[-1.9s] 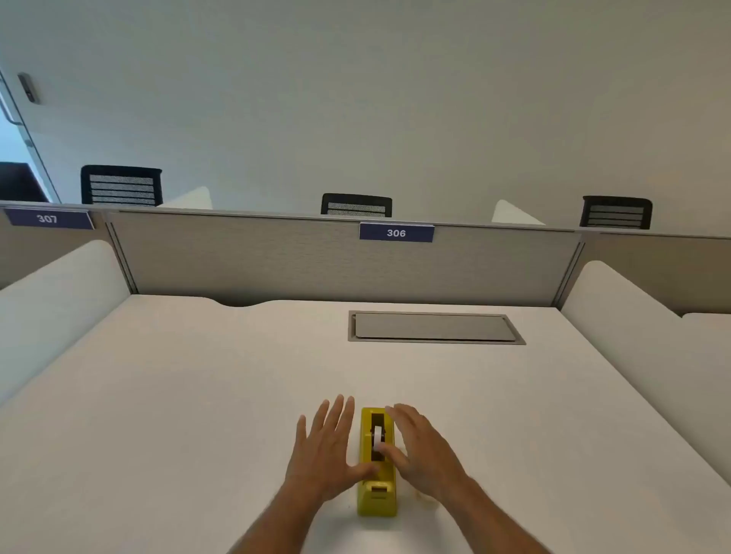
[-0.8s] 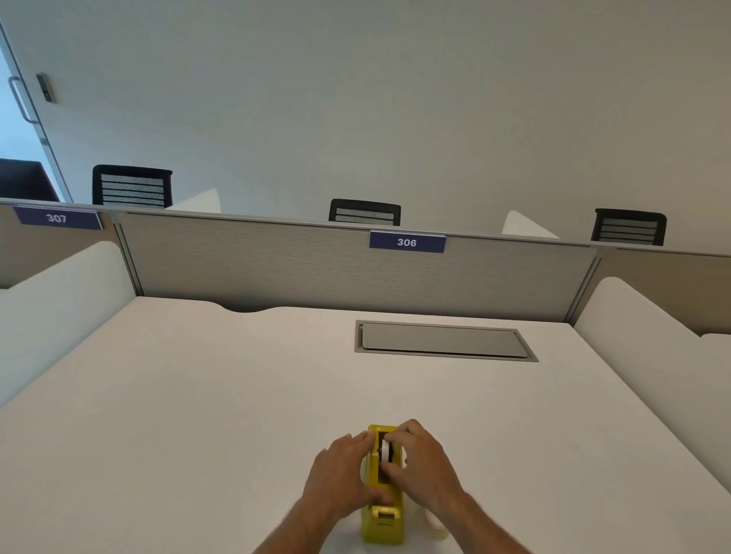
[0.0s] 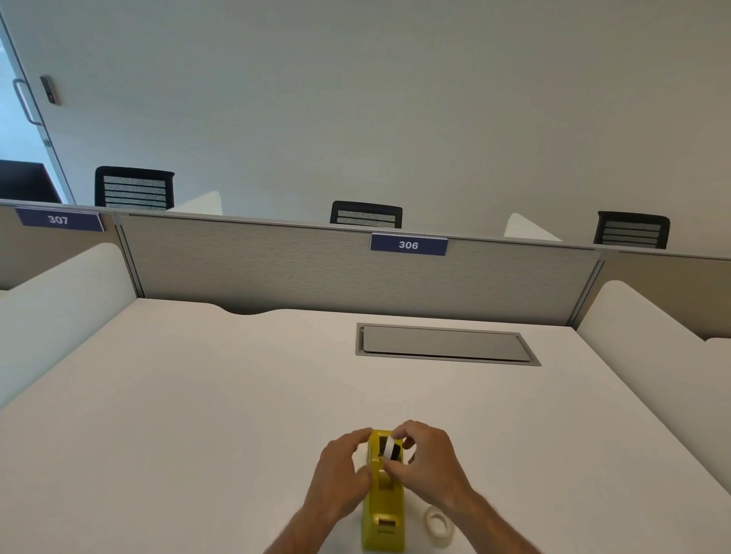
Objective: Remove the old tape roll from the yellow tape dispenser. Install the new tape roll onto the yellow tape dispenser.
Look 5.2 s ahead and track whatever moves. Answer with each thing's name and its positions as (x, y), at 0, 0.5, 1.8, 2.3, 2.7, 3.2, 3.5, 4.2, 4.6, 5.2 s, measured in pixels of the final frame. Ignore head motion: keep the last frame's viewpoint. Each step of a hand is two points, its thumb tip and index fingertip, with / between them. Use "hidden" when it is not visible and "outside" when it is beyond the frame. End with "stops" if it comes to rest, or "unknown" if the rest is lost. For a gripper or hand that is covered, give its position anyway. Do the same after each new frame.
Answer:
thin white tape roll: (388, 448) (384, 444) (400, 447) (430, 482) (427, 487) stops
thick cream tape roll: (439, 525) (439, 525) (439, 525) (439, 525) (439, 525) (436, 526) (411, 474) (402, 459) (396, 463) (387, 456)
left hand: (376, 465)/(373, 429) (377, 451)/(393, 437) (386, 444)/(398, 442) (379, 458)/(381, 443) (378, 460)/(378, 444) (382, 460)/(380, 445) (386, 464)/(385, 449) (389, 464)/(395, 447) (386, 468)/(398, 451) (391, 499)/(368, 432)
right hand: (382, 462)/(389, 439) (386, 456)/(384, 429) (407, 447)/(403, 433) (435, 480)/(434, 479) (424, 472)/(434, 473) (418, 526)/(430, 500) (406, 485)/(408, 459) (395, 487)/(398, 446) (394, 496)/(394, 452) (383, 481)/(385, 443)

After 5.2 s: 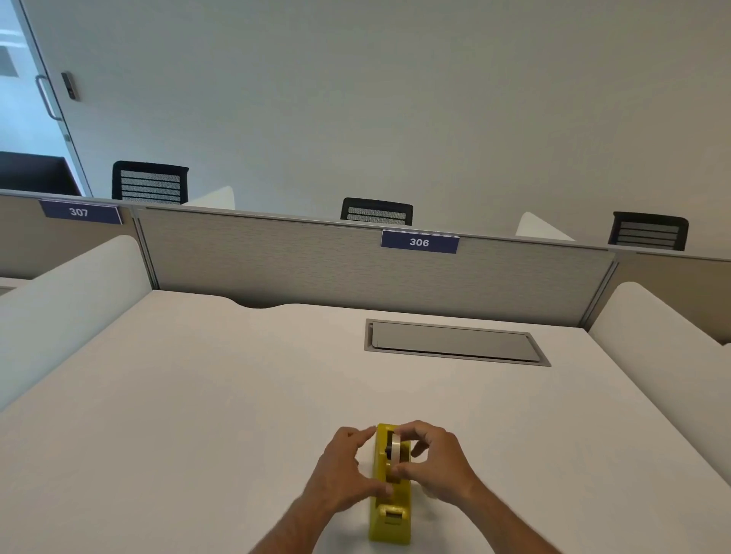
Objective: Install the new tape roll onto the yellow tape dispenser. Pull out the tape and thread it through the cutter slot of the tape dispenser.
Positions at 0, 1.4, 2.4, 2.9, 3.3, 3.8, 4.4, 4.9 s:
left hand: (398, 492)/(377, 426) (398, 494)/(383, 427) (399, 473)/(392, 435) stops
right hand: (390, 474)/(393, 436) (390, 466)/(388, 439) (392, 456)/(390, 449) (393, 456)/(389, 451) (392, 454)/(389, 446) (391, 458)/(388, 450) (391, 463)/(390, 450) (392, 452)/(387, 449)

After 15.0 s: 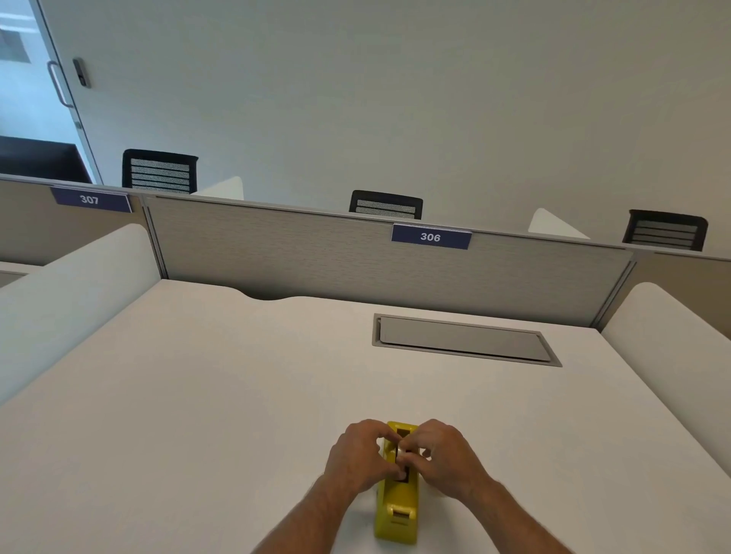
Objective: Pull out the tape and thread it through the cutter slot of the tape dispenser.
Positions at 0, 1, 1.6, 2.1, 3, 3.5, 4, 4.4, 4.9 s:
left hand: (412, 477)/(402, 441) (411, 476)/(402, 441) (410, 474)/(400, 438) (409, 483)/(399, 430) (401, 495)/(395, 431) stops
right hand: (398, 454)/(396, 449) (399, 449)/(396, 446) (404, 452)/(406, 457) (400, 460)/(405, 458) (401, 475)/(404, 473) (401, 498)/(407, 504) (402, 506)/(407, 513) (402, 521)/(405, 518) (400, 532)/(408, 530)

